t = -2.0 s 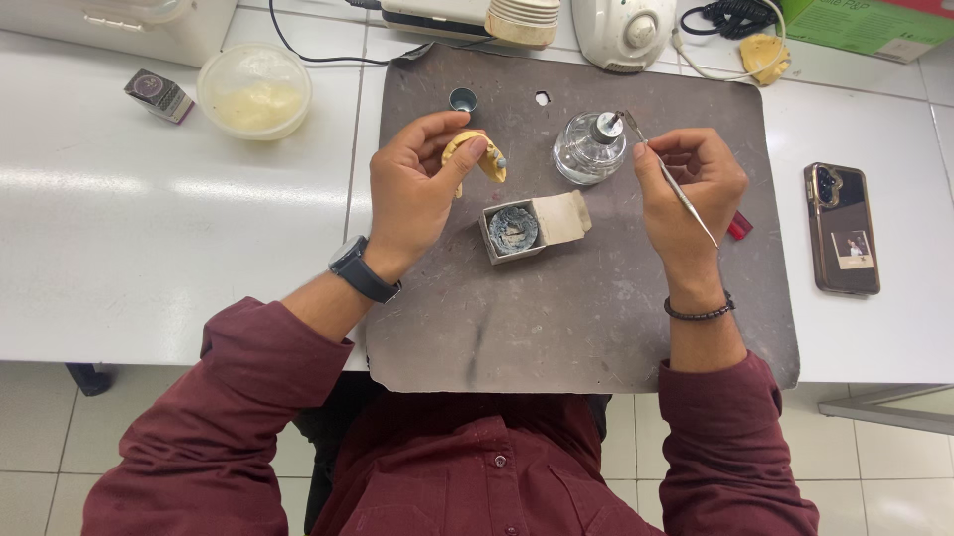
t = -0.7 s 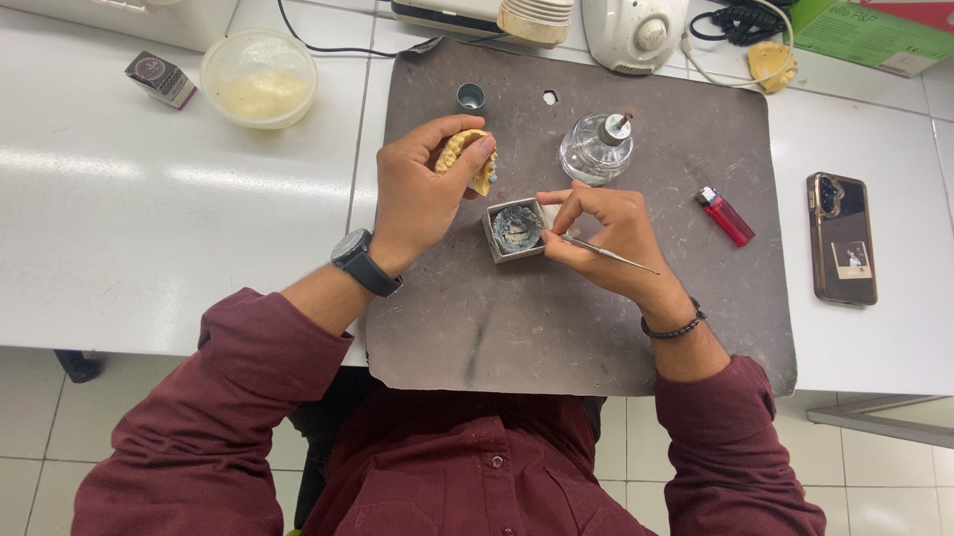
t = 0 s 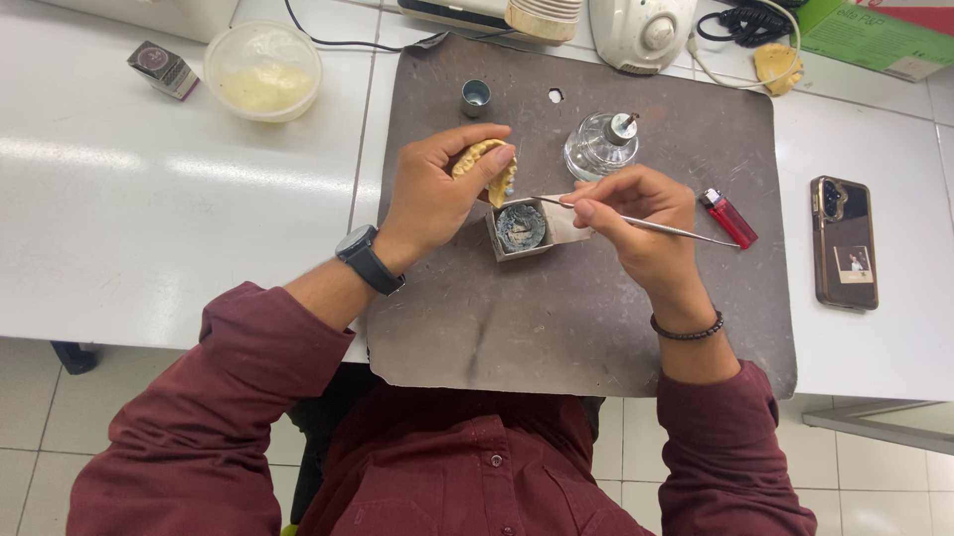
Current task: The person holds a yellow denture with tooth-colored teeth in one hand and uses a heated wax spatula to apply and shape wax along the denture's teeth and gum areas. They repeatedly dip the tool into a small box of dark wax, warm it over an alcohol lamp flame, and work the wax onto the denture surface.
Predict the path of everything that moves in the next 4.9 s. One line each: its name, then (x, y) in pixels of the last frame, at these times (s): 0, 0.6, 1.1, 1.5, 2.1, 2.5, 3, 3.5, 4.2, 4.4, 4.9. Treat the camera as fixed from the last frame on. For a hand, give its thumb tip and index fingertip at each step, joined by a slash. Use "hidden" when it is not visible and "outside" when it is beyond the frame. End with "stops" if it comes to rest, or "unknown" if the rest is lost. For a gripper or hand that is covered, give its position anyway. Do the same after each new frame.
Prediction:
yellow denture model: (489, 161) (512, 187) (507, 195) (507, 198) (505, 197) (504, 197) (505, 198) (503, 188) (532, 213) (542, 208) (548, 192)
metal wax spatula: (637, 222) (634, 241) (620, 255) (619, 257) (618, 259) (618, 259) (618, 258) (655, 238) (620, 233) (629, 235) (640, 221)
left hand: (508, 153)/(512, 134) (531, 180)/(536, 162) (525, 183)/(525, 172) (526, 186)/(524, 179) (527, 185)/(525, 178) (527, 186)/(525, 179) (524, 186)/(523, 182) (526, 180)/(524, 170) (546, 276)/(539, 177) (540, 267)/(552, 173) (536, 242)/(546, 157)
right hand: (583, 203)/(590, 199) (568, 215)/(592, 223) (554, 231)/(576, 239) unknown

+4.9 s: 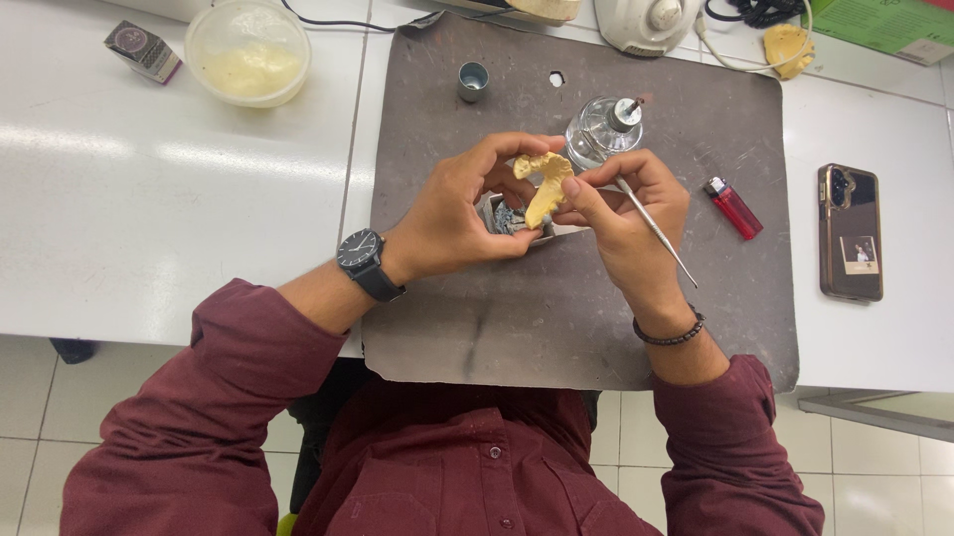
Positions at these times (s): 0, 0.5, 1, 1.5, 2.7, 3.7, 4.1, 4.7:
yellow denture model: (549, 182) (554, 175) (530, 141) (525, 136) (505, 116) (538, 157) stops
metal wax spatula: (642, 211) (669, 227) (707, 171) (684, 171) (603, 241) (650, 214) (647, 225) (639, 232)
left hand: (536, 234)/(547, 145) (529, 232)/(544, 118) (512, 196)/(512, 84) (512, 188)/(503, 75) (504, 163)/(475, 63) (517, 207)/(529, 105) (516, 208)/(529, 116) (516, 207)/(527, 119)
right hand: (574, 182)/(592, 174) (633, 167)/(605, 178) (678, 128)/(697, 136) (658, 134)/(672, 136) (555, 228)/(569, 229) (598, 192)/(620, 198) (585, 202)/(608, 207) (578, 202)/(597, 211)

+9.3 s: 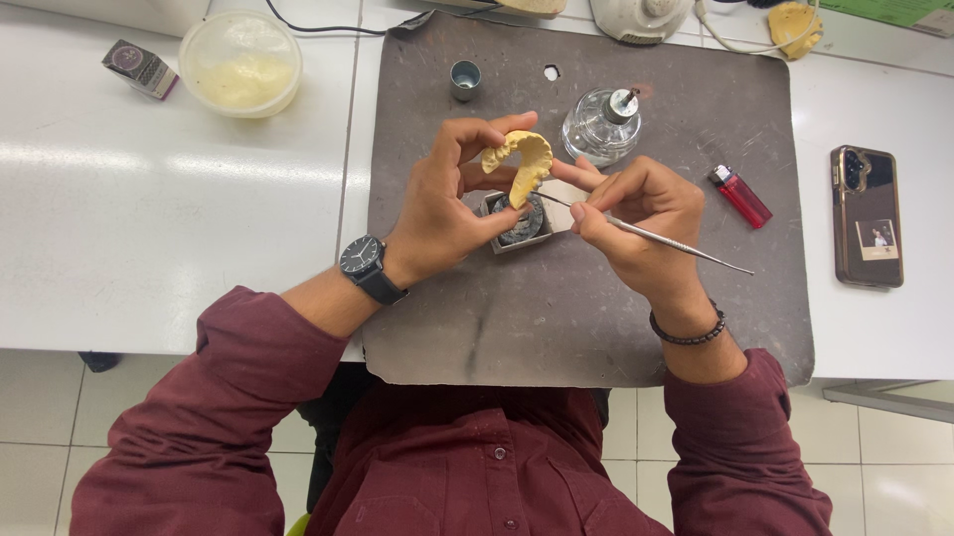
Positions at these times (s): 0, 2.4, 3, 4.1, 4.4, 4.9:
yellow denture model: (529, 159) (505, 125) (499, 126) (490, 125) stops
metal wax spatula: (642, 232) (637, 259) (628, 257) (734, 129) (729, 134) (719, 134)
left hand: (525, 208)/(502, 140) (512, 173)/(475, 108) (507, 176)/(467, 112) (498, 178)/(463, 88) (501, 178)/(481, 87) (501, 179)/(479, 86)
right hand: (576, 204)/(597, 209) (826, 473)/(850, 444) (645, 266)/(625, 249) (674, 106)/(692, 102) (681, 112)/(695, 105) (672, 112)/(687, 108)

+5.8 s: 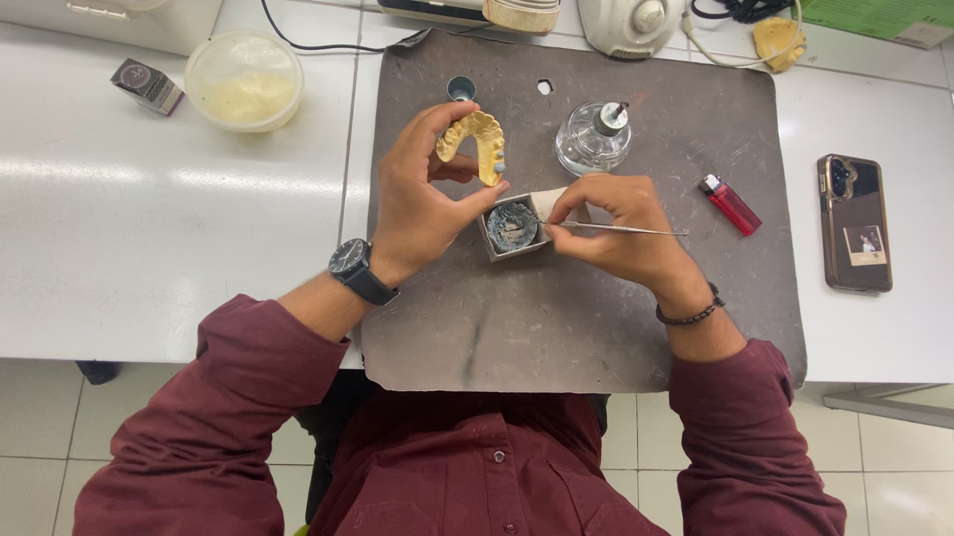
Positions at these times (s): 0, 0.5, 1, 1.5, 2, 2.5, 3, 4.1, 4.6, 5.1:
yellow denture model: (480, 138) (485, 140) (495, 149) (523, 187) (519, 189) (519, 189) (518, 190) (525, 191) (535, 196) (524, 165)
metal wax spatula: (604, 226) (591, 239) (650, 206) (640, 235) (637, 240) (636, 239) (636, 237) (676, 223) (599, 244) (638, 252)
left hand: (503, 188)/(474, 103) (506, 189)/(481, 106) (505, 200)/(490, 111) (518, 237)/(527, 156) (518, 239)/(526, 158) (518, 241)/(527, 155) (517, 240)/(527, 156) (515, 244)/(524, 152) (528, 248)/(537, 141) (524, 206)/(518, 117)
right hand: (553, 229)/(559, 219) (546, 232)/(550, 224) (590, 201)/(593, 192) (571, 229)/(585, 227) (567, 228)/(580, 227) (563, 227)/(578, 226) (564, 228)/(581, 225) (644, 204)/(617, 181) (537, 220)/(556, 199) (605, 209)/(597, 203)

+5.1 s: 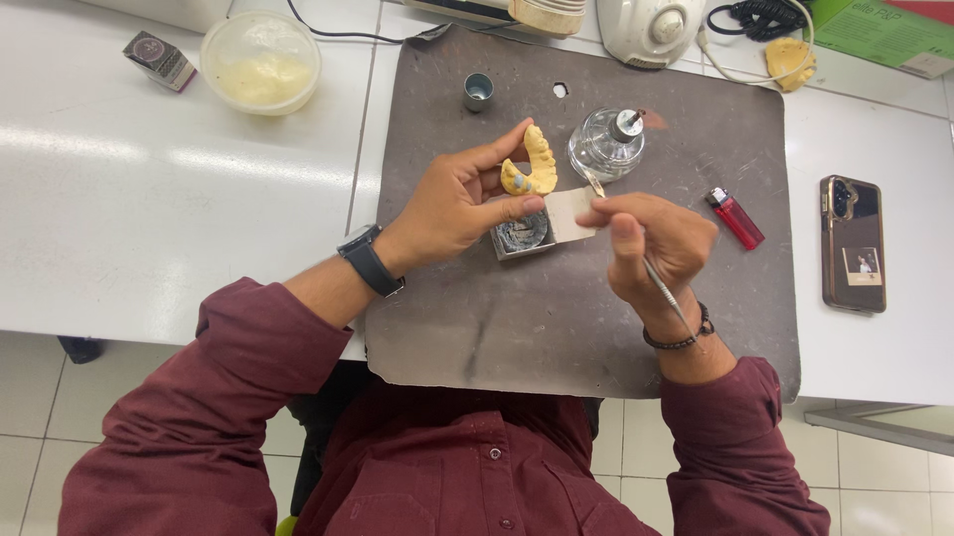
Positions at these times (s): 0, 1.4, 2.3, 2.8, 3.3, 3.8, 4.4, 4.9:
yellow denture model: (535, 167) (517, 143) (515, 144) (511, 136) (509, 133) (510, 134) (513, 141) (506, 136)
metal wax spatula: (644, 259) (663, 187) (663, 190) (602, 219) (612, 219) (611, 226) (604, 225) (732, 166)
left hand: (532, 207)/(531, 118) (518, 173)/(519, 123) (518, 172)/(518, 124) (515, 165)/(509, 115) (514, 161)/(508, 111) (516, 165)/(510, 115) (515, 171)/(513, 124) (509, 166)/(504, 119)
right hand: (613, 215)/(606, 209) (652, 163)/(661, 170) (648, 166)/(659, 172) (574, 219)/(577, 202) (578, 212)/(579, 210) (560, 215)/(575, 219) (552, 215)/(572, 220) (702, 132)/(714, 142)

